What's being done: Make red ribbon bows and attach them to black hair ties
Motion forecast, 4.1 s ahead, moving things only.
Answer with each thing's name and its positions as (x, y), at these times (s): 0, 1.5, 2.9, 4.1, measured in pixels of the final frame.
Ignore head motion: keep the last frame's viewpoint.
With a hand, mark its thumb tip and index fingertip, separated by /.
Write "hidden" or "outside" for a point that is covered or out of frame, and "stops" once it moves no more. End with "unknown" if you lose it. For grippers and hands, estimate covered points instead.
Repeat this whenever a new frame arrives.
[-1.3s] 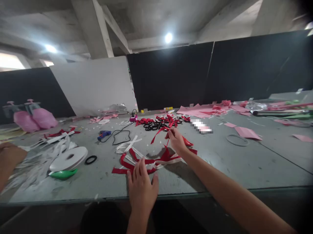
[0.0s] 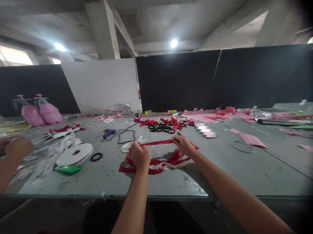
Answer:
red ribbon strip: (157, 143) (170, 142) (165, 146) (172, 138)
left hand: (142, 146)/(141, 142) (164, 150)/(165, 149) (164, 148)/(163, 149) (163, 145)/(161, 140)
right hand: (171, 139)/(172, 144) (176, 134)/(175, 136) (170, 146)/(165, 134) (182, 132)/(180, 131)

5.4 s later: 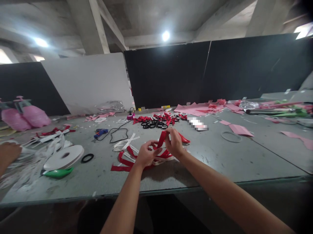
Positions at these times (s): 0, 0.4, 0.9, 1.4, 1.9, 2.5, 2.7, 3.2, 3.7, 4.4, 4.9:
red ribbon strip: (162, 138) (161, 136) (160, 138) (159, 137) (161, 136) (162, 137) (162, 137) (160, 139) (152, 142) (150, 146) (150, 157)
left hand: (161, 150)/(159, 144) (159, 147)/(159, 147) (157, 147)/(159, 145) (156, 147)/(157, 145) (157, 149)/(155, 146) (159, 150)/(159, 144) (159, 150)/(159, 145) (159, 149)/(161, 147) (156, 146)/(158, 143) (151, 149)/(154, 146) (151, 153)/(152, 148)
right hand: (166, 135)/(163, 134) (167, 130)/(165, 130) (164, 133)/(162, 134) (164, 133)/(162, 133) (167, 131)/(165, 131) (168, 131)/(165, 131) (168, 131)/(166, 131) (166, 132)/(164, 132) (156, 144)/(154, 140) (153, 144)/(153, 146) (159, 150)/(153, 140)

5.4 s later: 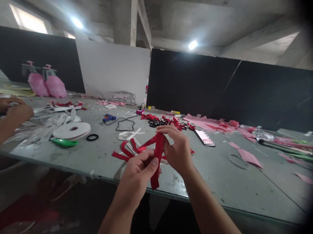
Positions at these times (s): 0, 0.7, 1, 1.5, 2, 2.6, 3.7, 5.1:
red ribbon strip: (158, 151) (151, 153) (151, 154) (156, 158) (162, 155) (162, 152) (168, 176) (159, 162)
left hand: (159, 160)/(161, 155) (151, 158)/(154, 147) (153, 162)/(153, 148) (156, 167)/(157, 150) (158, 160)/(155, 151) (162, 160)/(163, 163) (168, 180)/(160, 192) (156, 164)/(157, 165)
right hand: (165, 135)/(156, 133) (164, 156)/(161, 157) (159, 161)/(156, 161) (157, 166)/(153, 169) (164, 160)/(161, 168) (162, 160)/(159, 155) (161, 140)/(161, 131) (160, 159)/(159, 168)

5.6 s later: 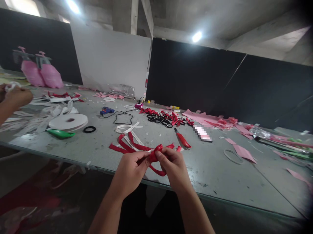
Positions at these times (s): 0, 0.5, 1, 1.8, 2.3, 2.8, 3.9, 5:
red ribbon strip: (156, 154) (151, 151) (155, 155) (161, 153) (154, 153) (144, 153) (140, 156) (143, 155)
left hand: (154, 157)/(155, 161) (147, 153)/(148, 153) (152, 159)/(154, 159) (154, 155)/(155, 150) (150, 158)/(152, 159) (135, 155)/(139, 156) (131, 149)/(134, 151) (134, 149)/(138, 150)
right hand: (156, 151)/(154, 157) (157, 153)/(155, 156) (159, 157)/(156, 156) (165, 151)/(165, 160) (158, 150)/(157, 163) (149, 150)/(147, 164) (150, 151)/(146, 151) (147, 154)/(145, 155)

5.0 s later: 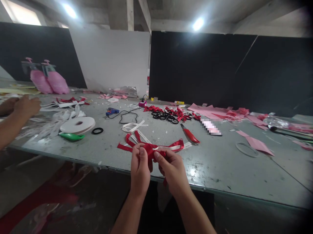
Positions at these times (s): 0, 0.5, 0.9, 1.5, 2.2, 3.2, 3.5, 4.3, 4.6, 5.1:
red ribbon strip: (151, 153) (159, 151) (157, 154) (159, 152) (158, 151) (163, 154) (158, 153) (165, 155) (165, 154) (165, 142)
left hand: (142, 148)/(146, 148) (154, 146)/(156, 151) unknown
right hand: (156, 153)/(153, 154) (164, 147)/(159, 149) (167, 147)/(163, 154) (165, 149)/(164, 148) (161, 150)/(160, 159) (169, 151)/(164, 151) (168, 156)/(167, 154) (171, 151)/(164, 150) (174, 147)/(166, 149) (175, 136)/(167, 141)

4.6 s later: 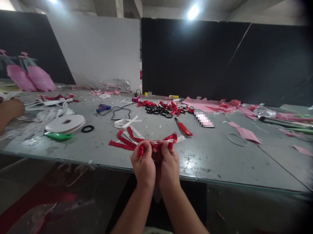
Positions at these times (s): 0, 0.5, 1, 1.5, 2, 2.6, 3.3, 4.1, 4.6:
red ribbon strip: (156, 148) (155, 137) (160, 122) (163, 127) (163, 131) (165, 132) (167, 131) (159, 131) (160, 133)
left hand: (150, 141)/(154, 146) (147, 127)/(149, 135) (155, 112)/(156, 119) (164, 127)/(158, 121) (160, 131)/(154, 123) (159, 133)/(160, 132) (168, 136)/(168, 139) unknown
right hand: (164, 141)/(157, 143) (164, 130)/(157, 135) (173, 114)/(164, 121) (166, 128)/(160, 128) (167, 136)/(165, 135) (168, 128)/(169, 133) (168, 130)/(169, 135) (167, 134)/(166, 138) (170, 133)/(165, 133)

